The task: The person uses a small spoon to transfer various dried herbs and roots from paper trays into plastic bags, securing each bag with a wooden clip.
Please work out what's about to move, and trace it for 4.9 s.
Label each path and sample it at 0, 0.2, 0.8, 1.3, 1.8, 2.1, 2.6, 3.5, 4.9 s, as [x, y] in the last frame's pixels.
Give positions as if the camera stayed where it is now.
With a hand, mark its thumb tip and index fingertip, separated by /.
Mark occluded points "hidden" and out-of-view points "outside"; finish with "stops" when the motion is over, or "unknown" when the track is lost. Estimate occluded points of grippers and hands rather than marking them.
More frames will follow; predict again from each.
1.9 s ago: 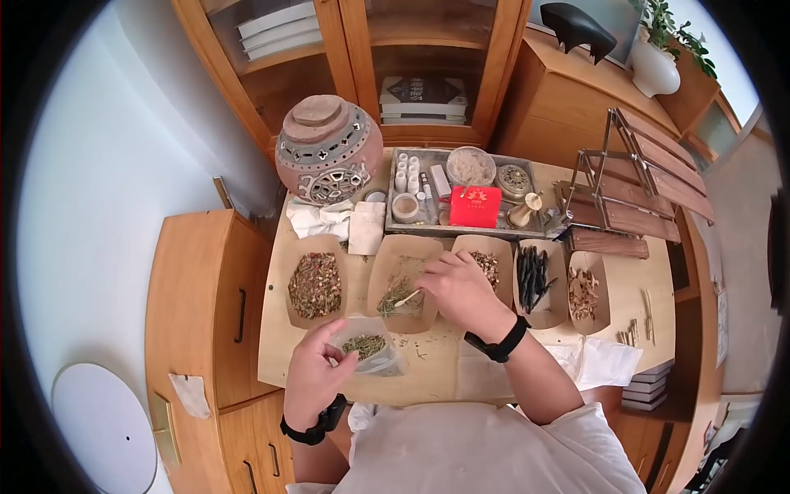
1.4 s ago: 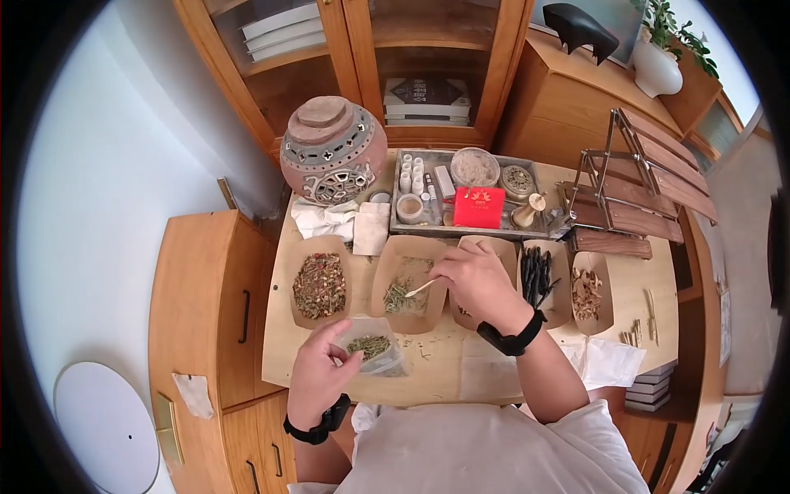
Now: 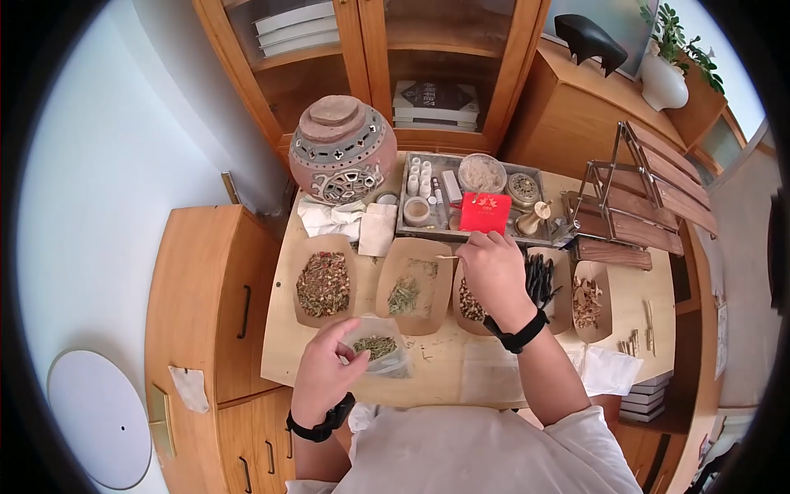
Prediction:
small pale spoon: [447, 257] [429, 286] [421, 290] [434, 275] [414, 295] [411, 298] [392, 323] [415, 293] [439, 307]
right hand: [467, 256]/[467, 259] [450, 283]/[449, 282] [444, 291]/[442, 291] [456, 264]/[455, 266] [429, 286]/[425, 288] [427, 288]/[423, 291] [418, 313]/[411, 309] [431, 284]/[426, 286] [459, 295]/[459, 298]

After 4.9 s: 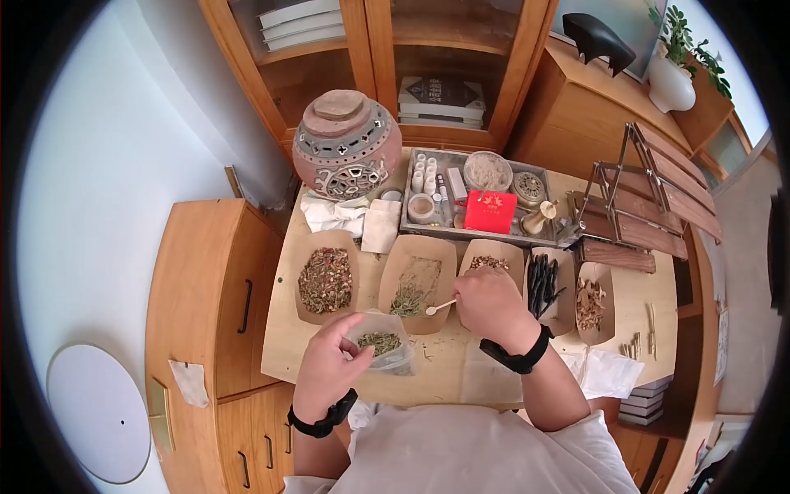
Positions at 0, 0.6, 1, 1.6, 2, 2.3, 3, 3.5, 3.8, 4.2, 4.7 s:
small pale spoon: [442, 306] [418, 295] [421, 281] [414, 299] [411, 297] [398, 320] [415, 295] [410, 297] [397, 317] [429, 303] [404, 308]
right hand: [462, 295]/[462, 297] [445, 290]/[436, 286] [444, 283]/[437, 279] [432, 290]/[427, 292] [433, 289]/[428, 290] [425, 309]/[418, 307] [434, 286]/[431, 287] [434, 289]/[428, 291] [428, 305]/[418, 302] [458, 293]/[445, 290] [429, 296]/[423, 293]

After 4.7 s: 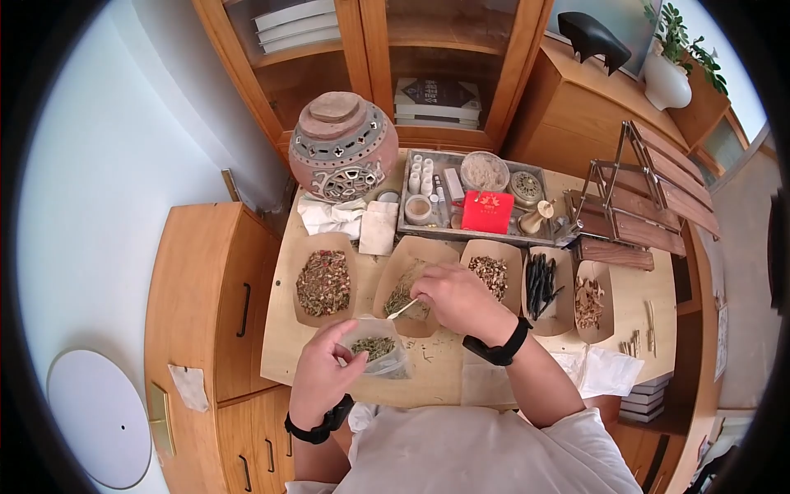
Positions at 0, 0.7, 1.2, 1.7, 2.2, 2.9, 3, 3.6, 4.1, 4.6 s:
small pale spoon: [402, 310] [432, 275] [412, 296] [406, 298] [414, 279] [408, 303] [407, 304] [399, 310] [436, 292] [411, 306]
right hand: [427, 297]/[421, 295] [453, 271]/[449, 271] [431, 287]/[428, 289] [427, 292]/[423, 291] [438, 281]/[430, 278] [427, 293]/[422, 294] [427, 293]/[422, 295] [426, 299]/[421, 297] [460, 284]/[452, 282] [429, 299]/[424, 299]

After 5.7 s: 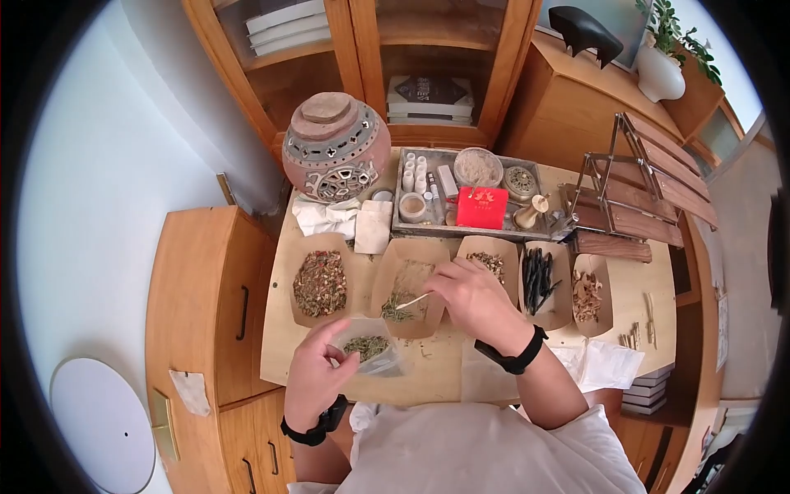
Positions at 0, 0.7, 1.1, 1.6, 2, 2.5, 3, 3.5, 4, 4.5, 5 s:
small pale spoon: [412, 301] [406, 302] [408, 298] [424, 281] [414, 277] [396, 304] [398, 302] [400, 305] [406, 357] [391, 385] [431, 362]
clear plastic bag of green herbs: [368, 348] [365, 348] [365, 347] [366, 346] [364, 347] [366, 346] [365, 346] [376, 345] [385, 357] [371, 372] [365, 389]
left hand: [358, 357]/[348, 322] [353, 357]/[342, 322] [353, 356]/[343, 322] [354, 355]/[343, 321] [354, 356]/[342, 321] [355, 354]/[344, 321] [354, 355]/[344, 321] [365, 355]/[357, 319] [364, 374]/[361, 341] [345, 387]/[350, 357] [339, 392]/[343, 360]
right hand: [443, 297]/[432, 291] [433, 300]/[422, 296] [436, 296]/[426, 291] [448, 274]/[443, 275] [435, 269]/[430, 269] [414, 295]/[411, 295] [419, 293]/[415, 291] [428, 296]/[420, 291] [443, 358]/[430, 349] [431, 379]/[420, 375] [461, 350]/[455, 347]

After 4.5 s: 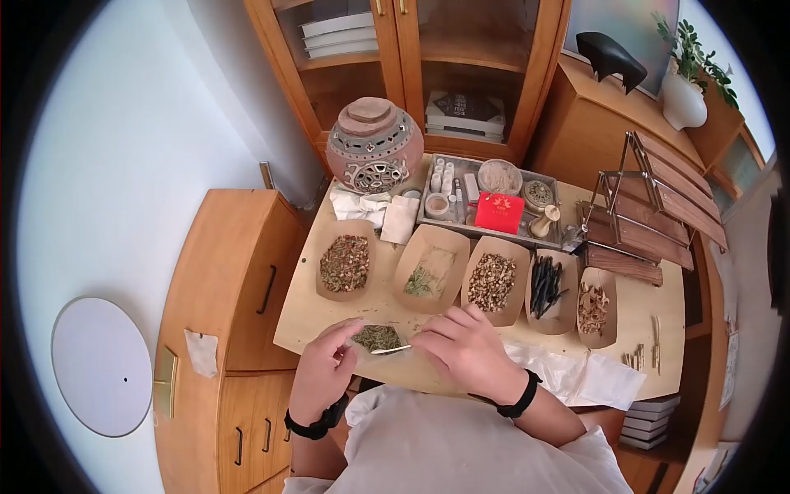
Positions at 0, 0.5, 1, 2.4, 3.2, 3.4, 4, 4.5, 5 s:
small pale spoon: [393, 350] [433, 336] [452, 282] [427, 276] [433, 258] [430, 265] [422, 282] [422, 278] [389, 295]
clear plastic bag of green herbs: [377, 340] [368, 355] [377, 331] [381, 318] stops
left hand: [350, 350]/[361, 323] [344, 355]/[354, 325] [350, 328]/[364, 307] [359, 321]/[370, 296] stops
right hand: [430, 350]/[420, 343] [461, 330]/[456, 324] [480, 285]/[473, 278] [447, 267]/[444, 266] [452, 250]/[450, 250] [449, 257]/[446, 258] [439, 273]/[436, 275] [439, 271]/[436, 272] [417, 290]/[408, 286]

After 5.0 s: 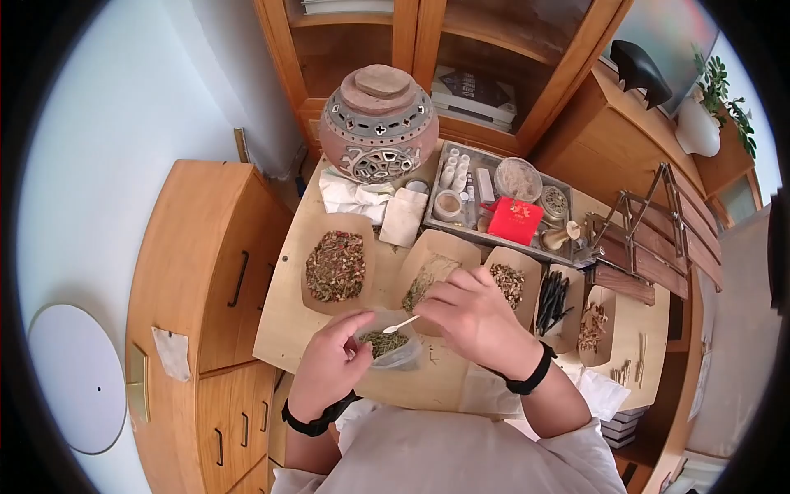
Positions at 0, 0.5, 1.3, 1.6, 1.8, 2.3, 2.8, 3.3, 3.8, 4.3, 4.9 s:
small pale spoon: [401, 325] [447, 260] [428, 291] [426, 292] [426, 292] [403, 320] [459, 269] [434, 294] [428, 299] [429, 293] [459, 304]
right hand: [434, 320]/[424, 316] [471, 257]/[468, 256] [449, 283]/[444, 283] [447, 284]/[443, 284] [449, 283]/[444, 284] [439, 313]/[427, 308] [483, 265]/[480, 265] [457, 286]/[454, 286] [448, 290]/[444, 292] [456, 290]/[449, 290] [486, 305]/[486, 306]

